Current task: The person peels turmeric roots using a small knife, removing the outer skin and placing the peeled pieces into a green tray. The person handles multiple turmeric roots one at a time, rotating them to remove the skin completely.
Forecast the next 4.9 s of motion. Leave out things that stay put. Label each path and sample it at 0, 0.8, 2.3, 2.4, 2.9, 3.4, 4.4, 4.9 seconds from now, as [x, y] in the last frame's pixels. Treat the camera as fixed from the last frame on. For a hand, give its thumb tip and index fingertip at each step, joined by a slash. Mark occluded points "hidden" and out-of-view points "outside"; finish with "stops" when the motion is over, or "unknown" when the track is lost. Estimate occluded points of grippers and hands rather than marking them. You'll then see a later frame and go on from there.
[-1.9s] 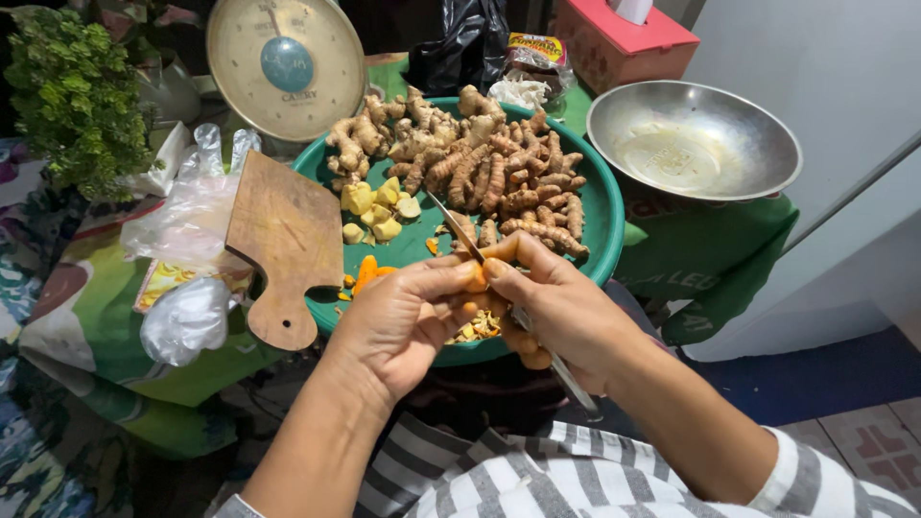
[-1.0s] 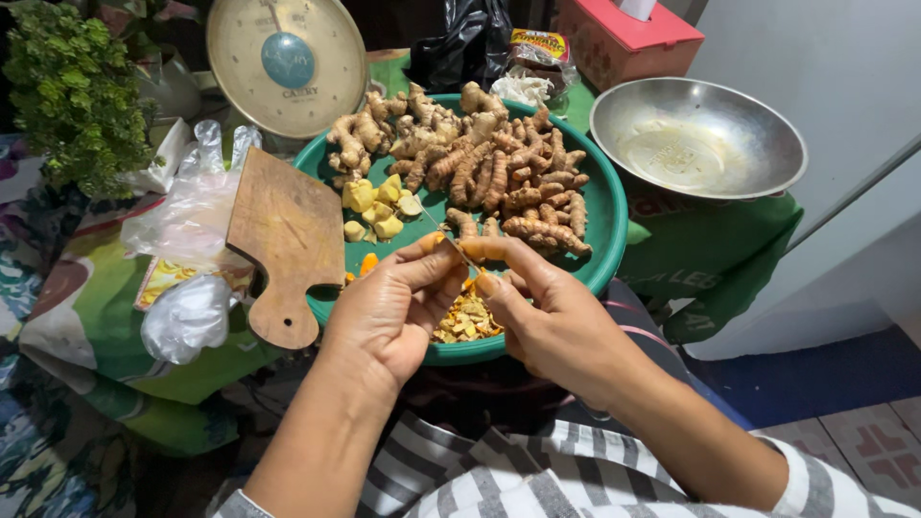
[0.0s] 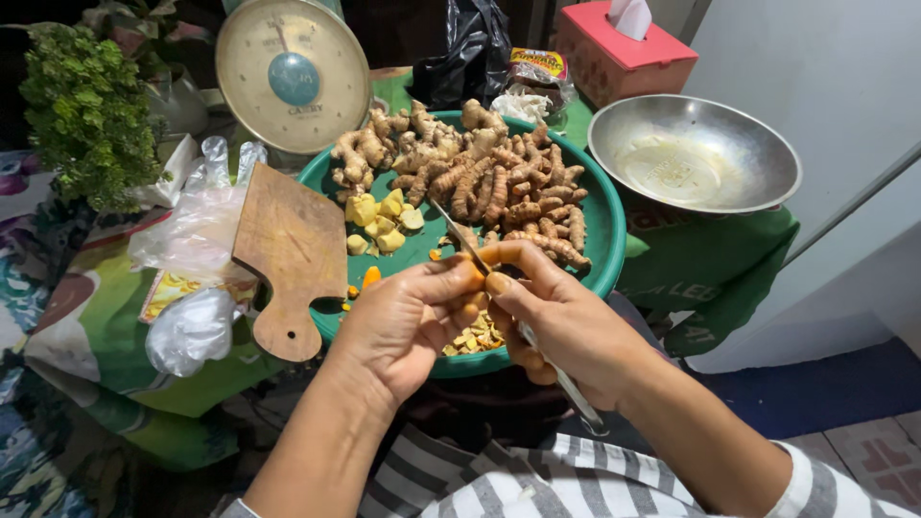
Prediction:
small steel knife: [507, 305] [473, 281] [473, 282] [474, 281] [496, 303] [514, 308] [485, 287] [509, 310]
small orange turmeric piece: [473, 273] [445, 262] [449, 263] [453, 265] [457, 268] [478, 283] [457, 267] [459, 270]
left hand: [460, 269]/[466, 260] [441, 267]/[442, 256] [437, 265]/[445, 255] [442, 267]/[447, 256] [444, 269]/[452, 259] [467, 286]/[477, 267] [448, 271]/[453, 259] [446, 269]/[453, 258]
right hand: [499, 281]/[476, 267] [482, 300]/[461, 264] [487, 308]/[464, 264] [483, 301]/[463, 269] [491, 294]/[463, 262] [502, 273]/[488, 279] [491, 288]/[469, 268] [500, 291]/[472, 264]

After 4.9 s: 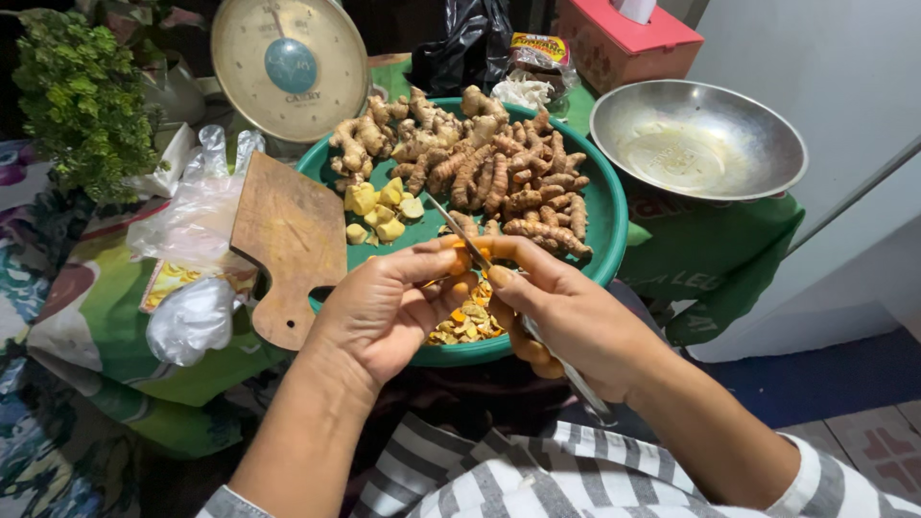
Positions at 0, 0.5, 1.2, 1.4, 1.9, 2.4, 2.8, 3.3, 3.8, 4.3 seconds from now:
small steel knife: [511, 299] [521, 304] [472, 268] [492, 281] [528, 298] [470, 271] [480, 267] [486, 277] [519, 301] [516, 308]
left hand: [447, 258]/[454, 247] [454, 269]/[458, 256] [446, 260]/[449, 249] [455, 266]/[463, 259] [457, 263]/[468, 250] [435, 263]/[440, 249] [457, 270]/[462, 260] [455, 274]/[460, 261] [437, 265]/[441, 256] [448, 275]/[441, 262]
right hand: [501, 280]/[474, 253] [501, 268]/[482, 259] [484, 284]/[464, 259] [489, 275]/[475, 262] [512, 260]/[490, 255] [486, 295]/[461, 254] [487, 276]/[473, 264] [490, 282]/[477, 270] [500, 268]/[478, 259] [496, 274]/[480, 269]

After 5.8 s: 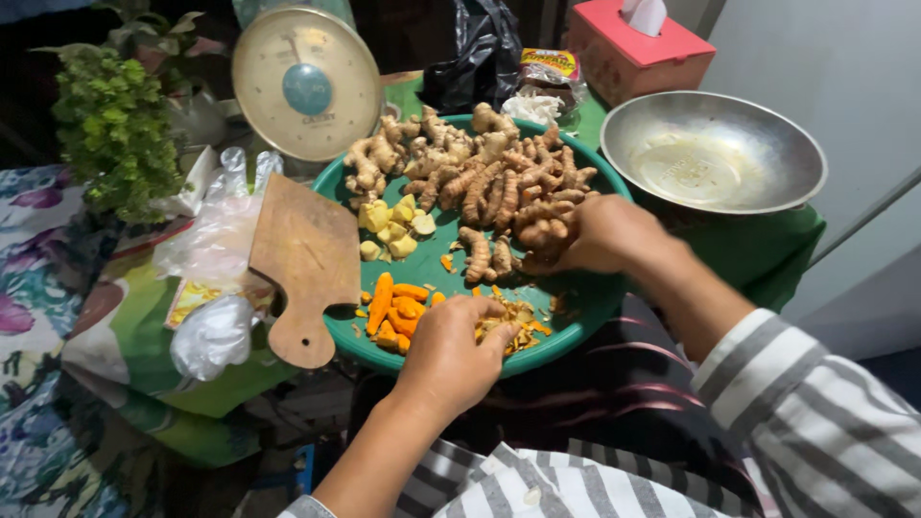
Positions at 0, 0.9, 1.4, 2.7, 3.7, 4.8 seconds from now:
small steel knife: [573, 230] [633, 215] [521, 273] [558, 262] [553, 268] [478, 300]
short brown turmeric root: [502, 258] [526, 258] [488, 276] [477, 250] [510, 288] [452, 283]
long knobby turmeric root: [550, 227] [560, 247] stops
left hand: [512, 329]/[499, 315] [523, 264]/[526, 261] [475, 266]/[485, 288] [505, 275]/[476, 249] [502, 286]/[509, 279] [443, 284]/[446, 274]
right hand: [554, 263]/[579, 243] [607, 207]/[597, 205] [484, 288]/[485, 287] [544, 300]/[547, 293] [520, 293]/[516, 280] [492, 312]/[463, 280]

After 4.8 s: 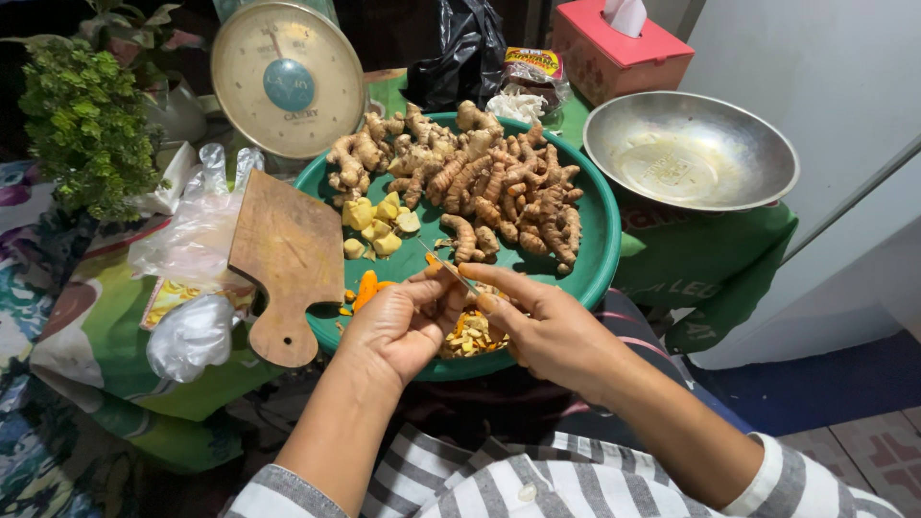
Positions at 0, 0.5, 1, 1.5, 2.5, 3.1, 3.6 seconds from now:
small steel knife: [475, 291] [475, 292] [477, 284] [483, 290] [505, 306] [472, 288] [474, 290]
short brown turmeric root: [448, 275] [449, 274] [462, 284] [449, 272] [472, 289] [448, 276] [453, 280]
left hand: [438, 276]/[442, 267] [442, 276]/[449, 266] [454, 283]/[461, 274] [442, 276]/[446, 266] [464, 290]/[471, 277] [442, 279]/[447, 267] [447, 285]/[451, 272]
right hand: [489, 303]/[460, 271] [492, 299]/[461, 270] [487, 290]/[469, 282] [491, 293]/[467, 262] [495, 280]/[481, 282] [491, 303]/[463, 270] [485, 300]/[462, 284]

